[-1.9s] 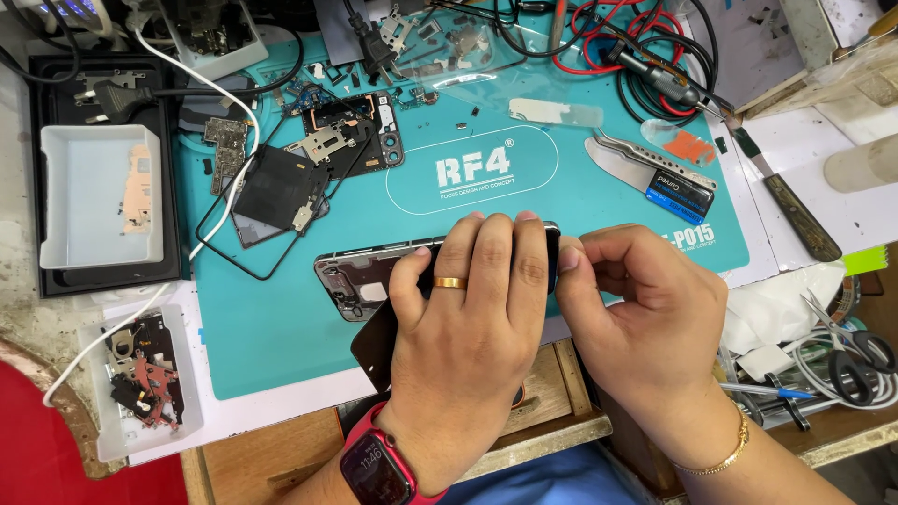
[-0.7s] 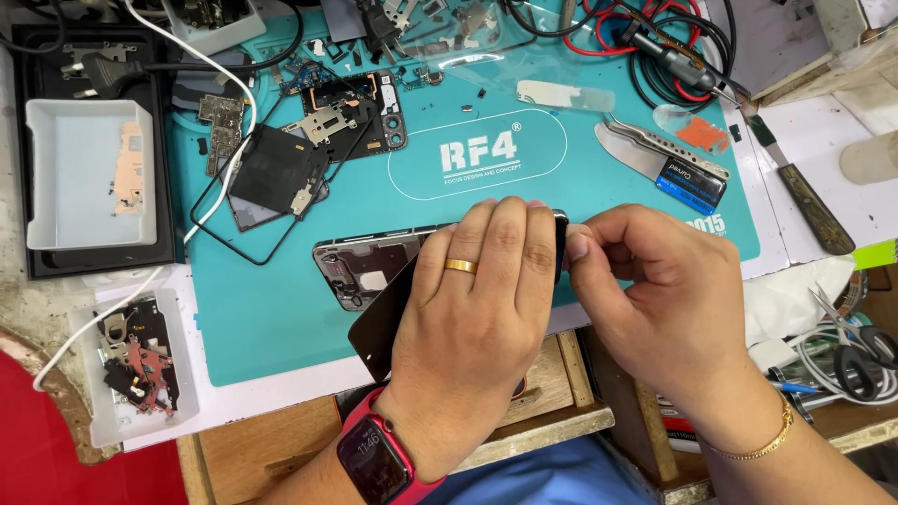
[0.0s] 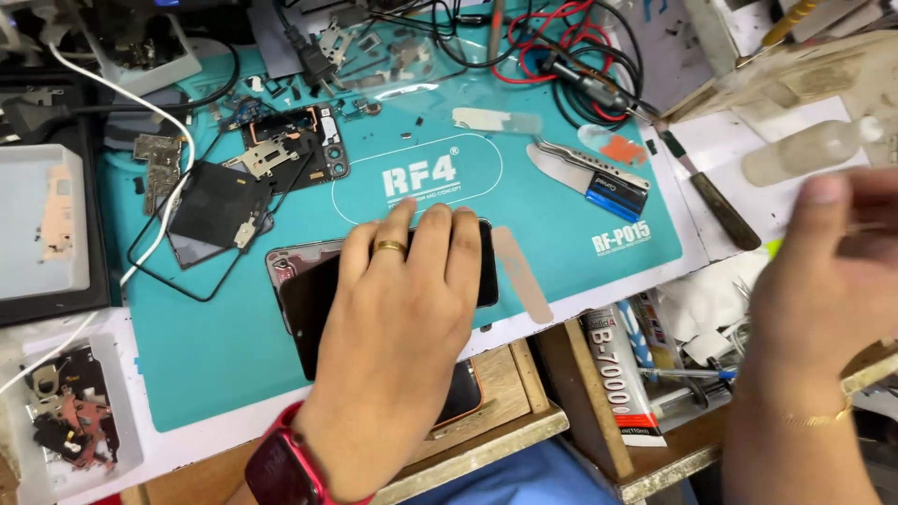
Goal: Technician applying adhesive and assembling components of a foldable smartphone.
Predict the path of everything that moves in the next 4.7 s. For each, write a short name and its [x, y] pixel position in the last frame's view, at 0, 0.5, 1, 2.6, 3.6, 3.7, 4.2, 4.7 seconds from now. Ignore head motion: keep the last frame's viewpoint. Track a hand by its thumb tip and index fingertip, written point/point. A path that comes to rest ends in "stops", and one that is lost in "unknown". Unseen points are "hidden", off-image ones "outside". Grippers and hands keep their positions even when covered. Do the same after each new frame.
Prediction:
black foldable smartphone with loose screen: [383, 292] [386, 276] [382, 309] [428, 280] [409, 286] stops
flat pinkish-beige pry tool: [522, 274] [511, 261] [539, 332] [576, 276] [541, 264] stops
translucent needle-tip squeeze bottle: [803, 151] [752, 186] [661, 247] [759, 204] [641, 190] [641, 190] [633, 201] [633, 197]
left hand: [440, 261]/[463, 220] [462, 309]/[444, 233] [462, 349]/[460, 241] [488, 279]/[504, 211] [458, 254]/[475, 226] stops

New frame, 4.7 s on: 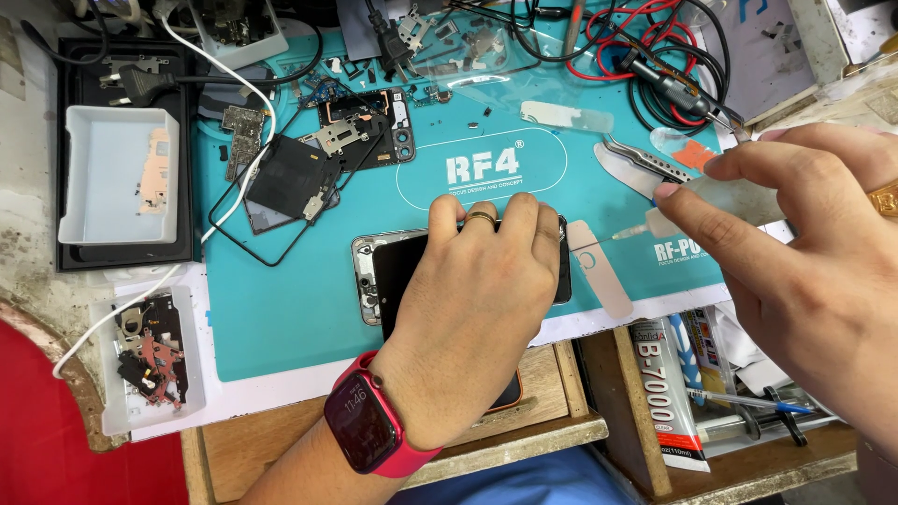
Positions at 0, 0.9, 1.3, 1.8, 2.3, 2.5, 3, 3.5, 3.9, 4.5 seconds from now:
black foldable smartphone with loose screen: [463, 276] [463, 276] [444, 266] [433, 270] stops
flat pinkish-beige pry tool: [599, 269] [600, 272] [583, 265] [575, 268] [562, 236] stops
translucent needle-tip squeeze bottle: [723, 206] [723, 180] [875, 159] [877, 172] [816, 180] [816, 180] [816, 180] hidden hidden hidden
left hand: [519, 251]/[536, 224] [513, 250]/[535, 223] [494, 242]/[523, 217] [505, 233]/[517, 205] [535, 230]/[520, 211] [519, 234]/[522, 211] stops
right hand: [733, 191]/[664, 189] [726, 163]/[669, 159] [835, 186]/[892, 149] outside [561, 240]/[558, 262] [564, 235]/[565, 266] stops

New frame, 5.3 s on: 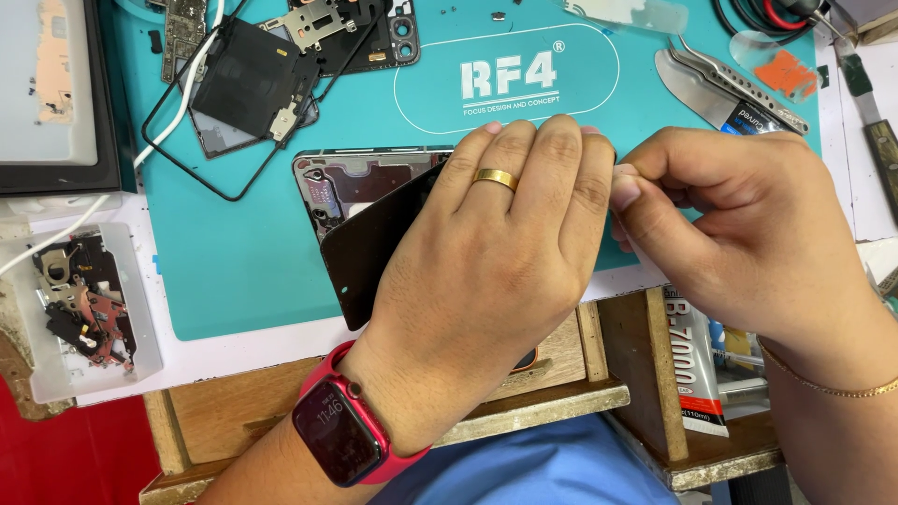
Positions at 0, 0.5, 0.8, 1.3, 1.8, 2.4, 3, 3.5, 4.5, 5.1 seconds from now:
flat pinkish-beige pry tool: [624, 175] [623, 176] [639, 232] [617, 173] [619, 174] [616, 175] [616, 179] [613, 181] [608, 189] [604, 198]
left hand: [594, 166]/[589, 137] [592, 167]/[589, 136] [580, 159]/[585, 135] [569, 158]/[577, 138] [581, 162]/[584, 135] [593, 164]/[581, 139] [597, 168]/[582, 136] [603, 167]/[579, 138] [599, 169]/[576, 140] [574, 169]/[570, 135]
right hand: [615, 180]/[625, 223] [614, 182]/[624, 226] [627, 181]/[626, 213] [620, 177]/[623, 215] [615, 183]/[624, 216] [612, 184]/[622, 218] [609, 188]/[620, 221] [605, 191]/[614, 225] [599, 201]/[608, 238] [599, 210]/[611, 251]

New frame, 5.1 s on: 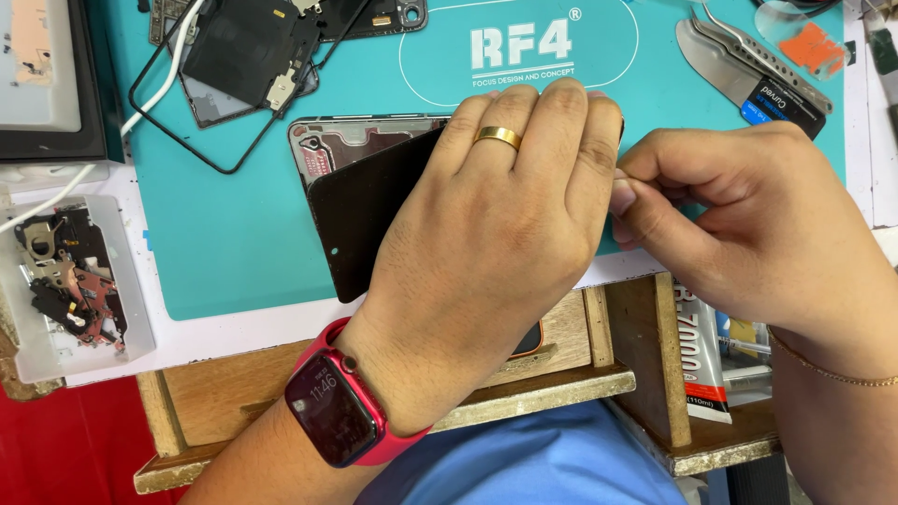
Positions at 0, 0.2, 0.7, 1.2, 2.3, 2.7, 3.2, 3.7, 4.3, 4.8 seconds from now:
flat pinkish-beige pry tool: [620, 175] [617, 182] [616, 191] [613, 197] [609, 199] [604, 201] [662, 245] [663, 228] stops
translucent needle-tip squeeze bottle: hidden hidden hidden hidden hidden hidden outside outside [771, 128] [769, 133]
left hand: [595, 140]/[591, 104] [598, 140]/[589, 105] [579, 138]/[586, 104] [571, 141]/[588, 103] [573, 142]/[584, 97] [571, 141]/[578, 96] [530, 218]/[568, 124] [545, 239]/[544, 153] [539, 236]/[544, 162] [545, 236]/[545, 164]
right hand: [615, 188]/[626, 232] [612, 195]/[629, 237] [613, 204]/[638, 248] [615, 211]/[641, 253] [613, 206]/[621, 242] [610, 208]/[615, 239] outside [854, 141]/[842, 73] [796, 95]/[723, 88] [774, 98]/[718, 97]

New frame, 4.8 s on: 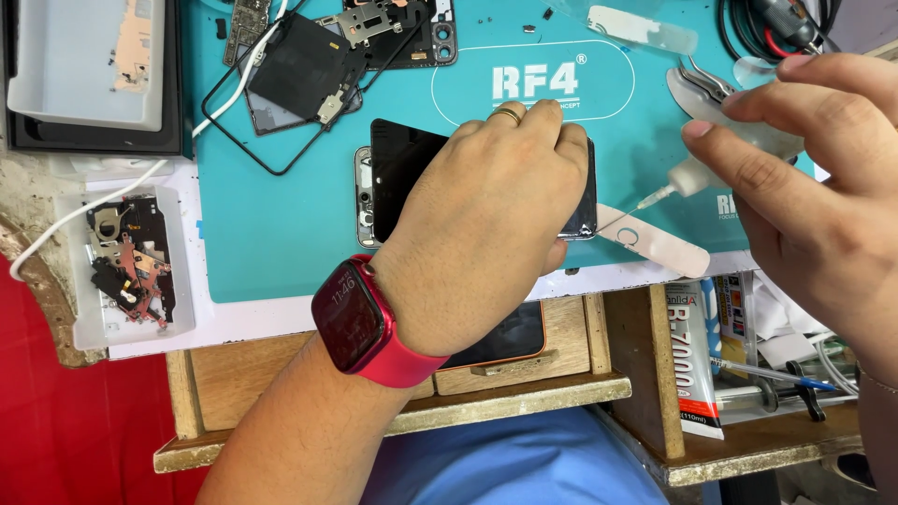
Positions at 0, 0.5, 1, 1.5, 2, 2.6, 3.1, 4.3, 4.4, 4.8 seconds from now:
flat pinkish-beige pry tool: [652, 240] [663, 235] [662, 220] [614, 212] [640, 216] [608, 209] [606, 214] stops
translucent needle-tip squeeze bottle: [737, 157] [846, 150] outside stops
left hand: [549, 242]/[552, 177] [571, 156]/[597, 115] [585, 139]/[599, 103] [576, 154]/[595, 106] [574, 150]/[591, 108] [568, 149]/[586, 107] [562, 143]/[579, 112] [556, 140]/[575, 113] [557, 141]/[577, 108] [556, 142]/[575, 116]

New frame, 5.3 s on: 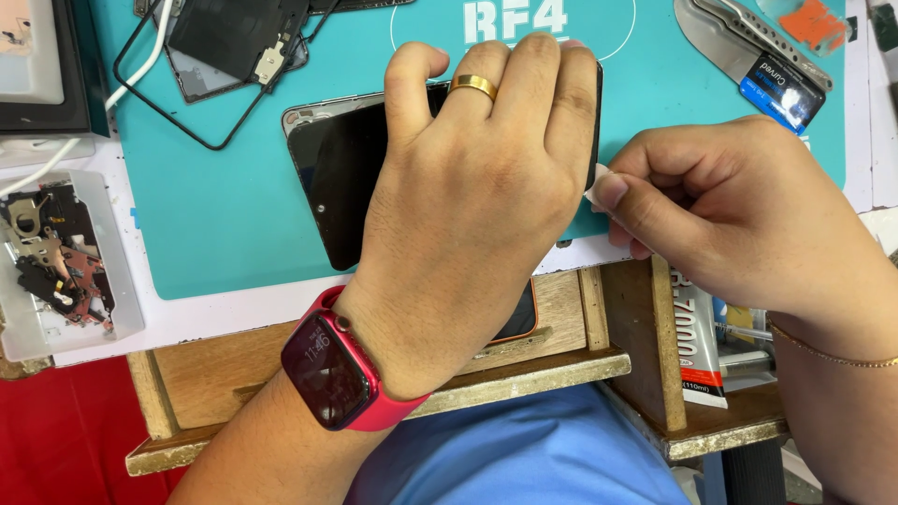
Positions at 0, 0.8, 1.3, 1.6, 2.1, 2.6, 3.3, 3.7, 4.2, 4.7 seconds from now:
black foldable smartphone with loose screen: [443, 156] [443, 157] [444, 160] [445, 159] [547, 82] [667, 134] [518, 241] [489, 263] [500, 256] [492, 268]
flat pinkish-beige pry tool: [598, 188] [628, 227] [624, 230] [618, 230] outside hidden outside [695, 106] [667, 149] [659, 155]
left hand: [535, 94]/[557, 58] [531, 89]/[555, 53] [533, 95]/[558, 59] [536, 94]/[559, 52] [723, 133]/outside unknown
right hand: [602, 187]/[628, 244] [606, 180]/[632, 249] [603, 185]/[646, 257] [603, 179]/[633, 272] [652, 214]/[631, 96] [660, 305]/[594, 263] [656, 304]/[505, 293] [723, 62]/[675, 46] [626, 147]/[636, 203] [614, 155]/[638, 213]

